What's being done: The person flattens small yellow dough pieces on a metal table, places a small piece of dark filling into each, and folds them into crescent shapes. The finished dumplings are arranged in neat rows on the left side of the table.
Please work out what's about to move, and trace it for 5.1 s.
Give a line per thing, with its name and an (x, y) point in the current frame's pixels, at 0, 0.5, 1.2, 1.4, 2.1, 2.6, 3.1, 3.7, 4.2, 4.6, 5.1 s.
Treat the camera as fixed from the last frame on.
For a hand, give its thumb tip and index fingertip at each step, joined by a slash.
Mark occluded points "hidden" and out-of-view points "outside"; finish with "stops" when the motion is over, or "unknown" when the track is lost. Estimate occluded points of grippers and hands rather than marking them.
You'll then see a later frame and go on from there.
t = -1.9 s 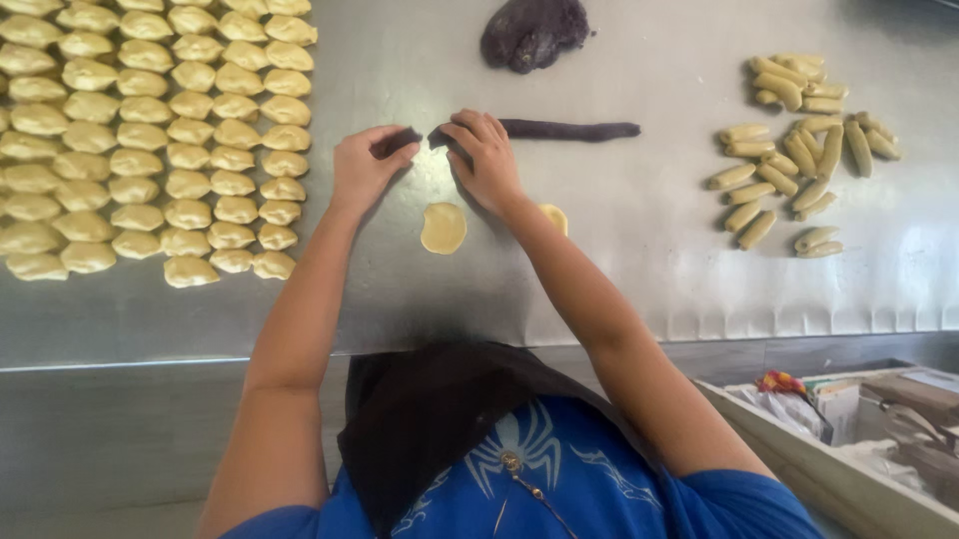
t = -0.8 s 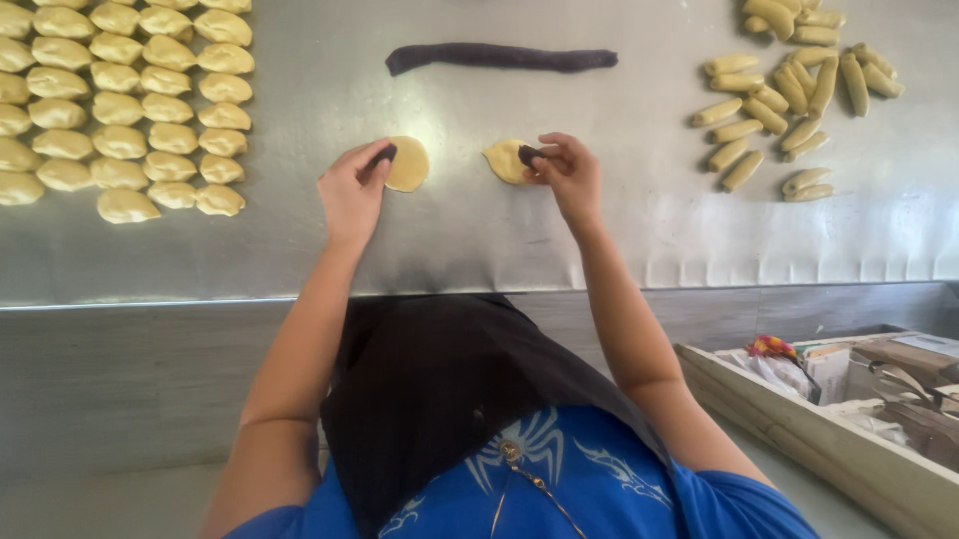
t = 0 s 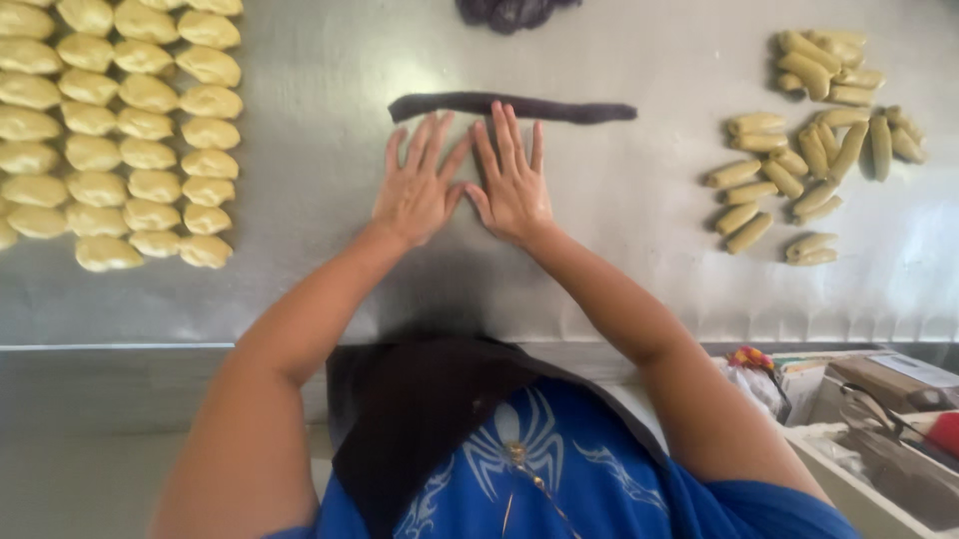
yellow dough piece: (413, 195) (415, 166) (394, 197) (394, 191) (395, 168) (396, 152) (408, 186) (399, 255) (716, 151) hidden hidden
yellow dough piece: (506, 190) (493, 142) (503, 202) (507, 196) (524, 169) (535, 150) (545, 182) (529, 267) (914, 201) hidden hidden
left hand: (468, 185)/(469, 131) (462, 103)/(451, 60) (420, 202)/(406, 193) (451, 163)/(435, 168) (452, 171)/(452, 131) (468, 146)/(429, 88) (465, 236)/(417, 164) (427, 273)/(426, 244) (529, 203)/(521, 125) (428, 106)/(427, 82) outside
right hand: (461, 187)/(479, 126) (465, 98)/(483, 60) (529, 186)/(514, 167) (478, 161)/(484, 147) (468, 171)/(478, 148) (471, 143)/(497, 91) (491, 223)/(525, 170) (488, 268)/(488, 243) (683, 152)/(695, 121) (553, 73)/(561, 32) outside

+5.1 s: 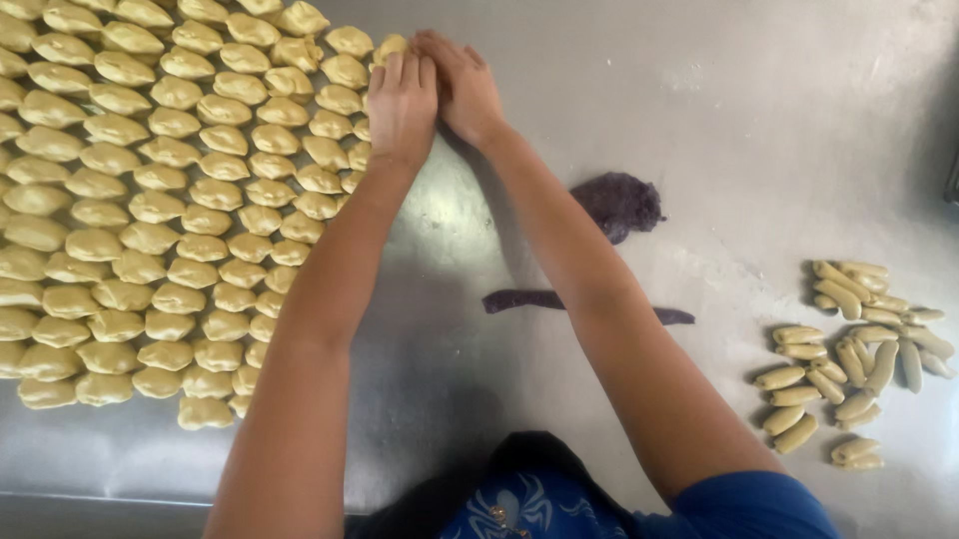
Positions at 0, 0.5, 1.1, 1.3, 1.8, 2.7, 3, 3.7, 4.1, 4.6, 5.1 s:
long purple filling rope: (562, 301) (562, 301) (562, 301) (562, 301) (562, 301) (562, 301) (602, 267) (586, 264) (604, 276) (596, 265) (596, 265)
yellow dough piece: (390, 54) (512, 324) (479, 325) (479, 319) (494, 355) (498, 343) stops
yellow dough piece: hidden (538, 314) (579, 350) (583, 353) (575, 367) (601, 354) stops
small purple filling piece: hidden hidden hidden hidden hidden hidden hidden hidden (504, 286) (523, 304) (510, 297)
left hand: (419, 84)/(423, 64) (492, 324)/(498, 324) (467, 343)/(481, 331) (479, 357)/(469, 345) (545, 288)/(541, 257) (517, 259)/(520, 237) (510, 255)/(511, 233) (499, 279)/(502, 275) (493, 281)/(502, 278) (518, 303)/(516, 294) (515, 299)/(511, 293)
right hand: (449, 82)/(428, 36) (548, 323)/(542, 295) (567, 384)/(563, 359) (595, 352)/(586, 340) (582, 287)/(590, 277) (601, 272)/(607, 262) (534, 270)/(533, 255) (537, 288)/(536, 268) (533, 294)/(540, 265) (526, 322)/(527, 295) (524, 309)/(527, 296)

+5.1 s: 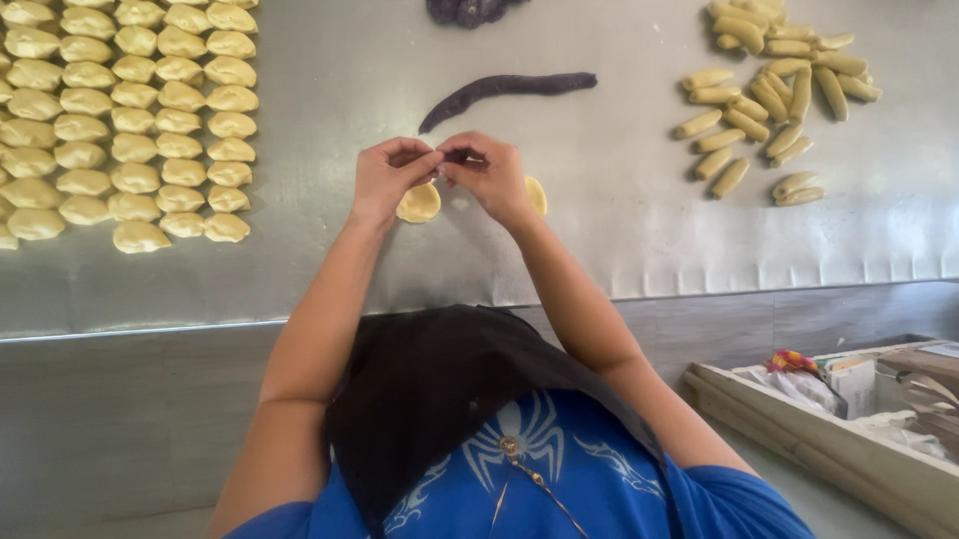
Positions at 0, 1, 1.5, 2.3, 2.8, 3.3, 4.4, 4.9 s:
yellow dough piece: (418, 202) (418, 202) (418, 202) (418, 202) (418, 202) (418, 202) (418, 202) (405, 219)
small purple filling piece: (429, 156) (434, 153) (430, 172) (441, 145) (445, 150) (437, 160) (403, 193) (404, 192)
small purple filling piece: hidden (463, 120) (468, 124) (470, 145) (477, 154) (463, 161) (517, 189) (512, 188)
left hand: (433, 155)/(430, 152) (427, 163)/(426, 150) (445, 176)/(433, 166) (450, 150)/(452, 130) (453, 152)/(449, 134) (442, 155)/(440, 147) (396, 177)/(386, 157) (450, 175)/(440, 122)
right hand: (447, 166)/(446, 150) (441, 171)/(444, 139) (466, 138)/(478, 109) (452, 159)/(449, 135) (457, 164)/(452, 142) (457, 166)/(451, 149) (559, 158)/(548, 151) (461, 171)/(492, 120)

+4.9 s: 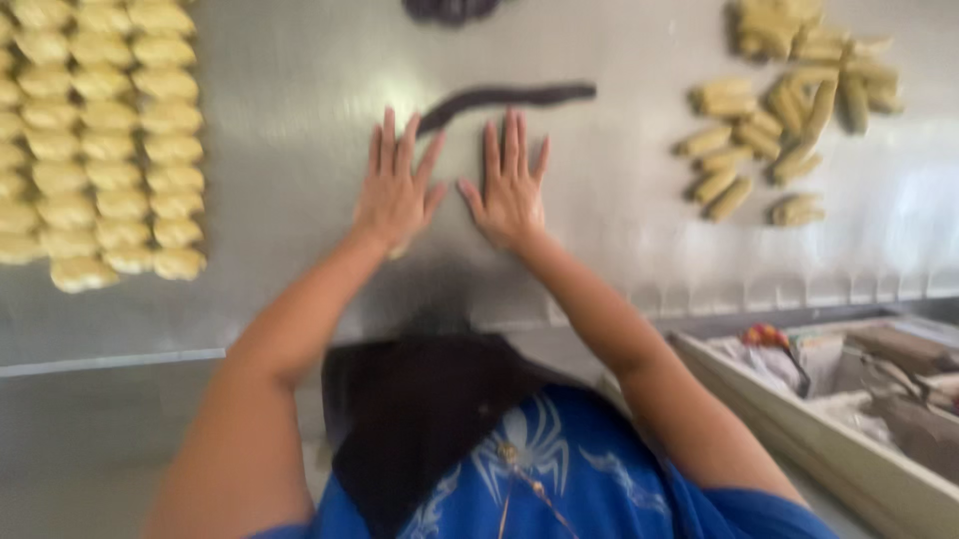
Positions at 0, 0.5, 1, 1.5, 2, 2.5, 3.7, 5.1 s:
yellow dough piece: (397, 247) (415, 224) (403, 219) (394, 271) (373, 232) (357, 203) (392, 184) (450, 247)
yellow dough piece: (533, 260) (521, 223) (511, 211) (502, 268) hidden hidden (540, 193) (515, 268)
left hand: (448, 186)/(438, 126) (455, 146)/(440, 94) (388, 212)/(403, 192) (428, 185)/(423, 180) (426, 200)/(416, 199) (417, 193)/(411, 181) (455, 209)/(452, 144) (437, 252)/(446, 189)
right hand: (461, 182)/(497, 123) (481, 129)/(497, 94) (533, 214)/(511, 196) (457, 200)/(472, 192) (469, 178)/(478, 195) (469, 175)/(478, 183) (483, 170)/(527, 122) (499, 272)/(489, 222)

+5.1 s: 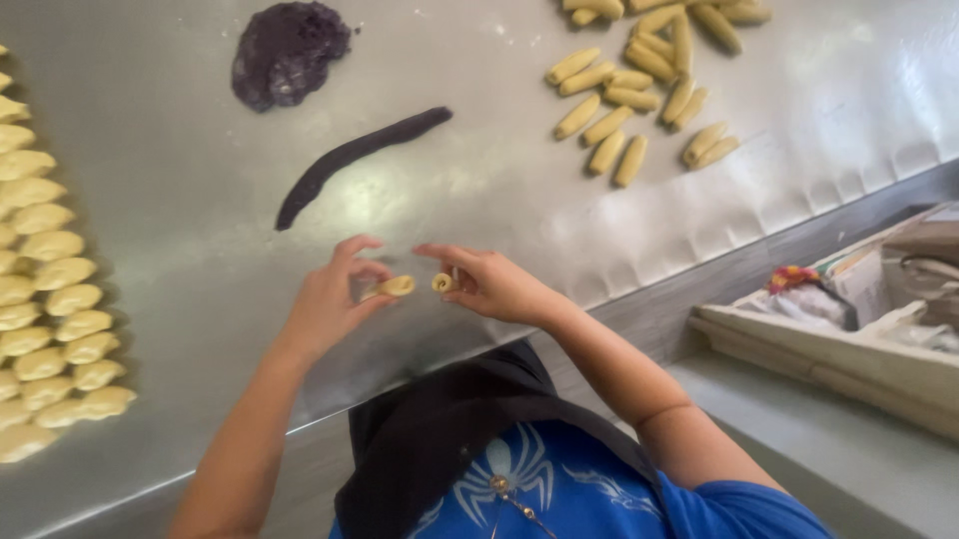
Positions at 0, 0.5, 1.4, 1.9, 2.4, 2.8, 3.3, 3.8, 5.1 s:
yellow dough piece: (390, 287) outside (439, 19) stops
yellow dough piece: (447, 281) outside (452, 10) stops
yellow dough piece: (105, 403) (105, 403) (105, 403) (105, 403) (105, 403) (105, 403) (105, 403) (157, 419) hidden
yellow dough piece: (97, 374) (97, 374) (97, 374) (97, 374) (97, 374) (97, 374) (97, 374) (139, 374) hidden
yellow dough roll: hidden hidden outside (474, 13) stops
yellow dough roll: hidden (552, 9) (552, 9) (523, 8) outside outside stops
left hand: (392, 299)/(377, 243) (463, 258)/(449, 234) (469, 257)/(464, 240) (469, 264)/(466, 247) (468, 267)/(465, 249) (448, 276)/(444, 258) (239, 395)/(220, 391) (184, 405)/(146, 418) (376, 237)/(355, 190)
right hand: (451, 295)/(424, 255) (465, 61)/(441, 37) outside (519, 35)/outside (513, 32)/(483, 19) (451, 125)/(431, 105) (297, 319)/(274, 319) (179, 393)/(147, 400) (373, 225)/(377, 176)

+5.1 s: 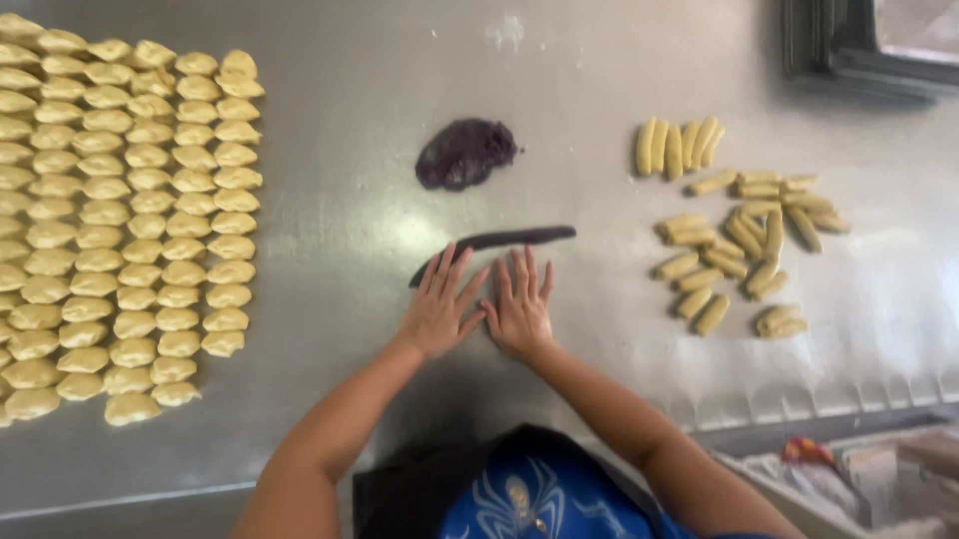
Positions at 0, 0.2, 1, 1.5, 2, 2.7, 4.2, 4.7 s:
long purple filling rope: (489, 240) (489, 240) (489, 240) (488, 229) (464, 262) (507, 250) stops
yellow dough piece: hidden hidden hidden (425, 343) (425, 343) (425, 343) (467, 350) hidden
yellow dough piece: hidden hidden (517, 327) (525, 345) (525, 345) (525, 345) (548, 349) hidden
small purple filling piece: hidden hidden hidden hidden (545, 269) (529, 320) hidden hidden
left hand: (488, 310)/(487, 263) (479, 274)/(474, 239) (476, 271)/(477, 244) (510, 252)/(515, 234) (521, 254)/(524, 230) (482, 329)/(477, 318) (453, 334)/(458, 317) (485, 303)/(472, 313)
right hand: (488, 298)/(508, 256) (494, 270)/(502, 247) (506, 259)/(513, 251) (541, 234)/(546, 204) (545, 276)/(540, 266) (524, 323)/(519, 311) (543, 347)/(541, 335) (537, 304)/(545, 315)

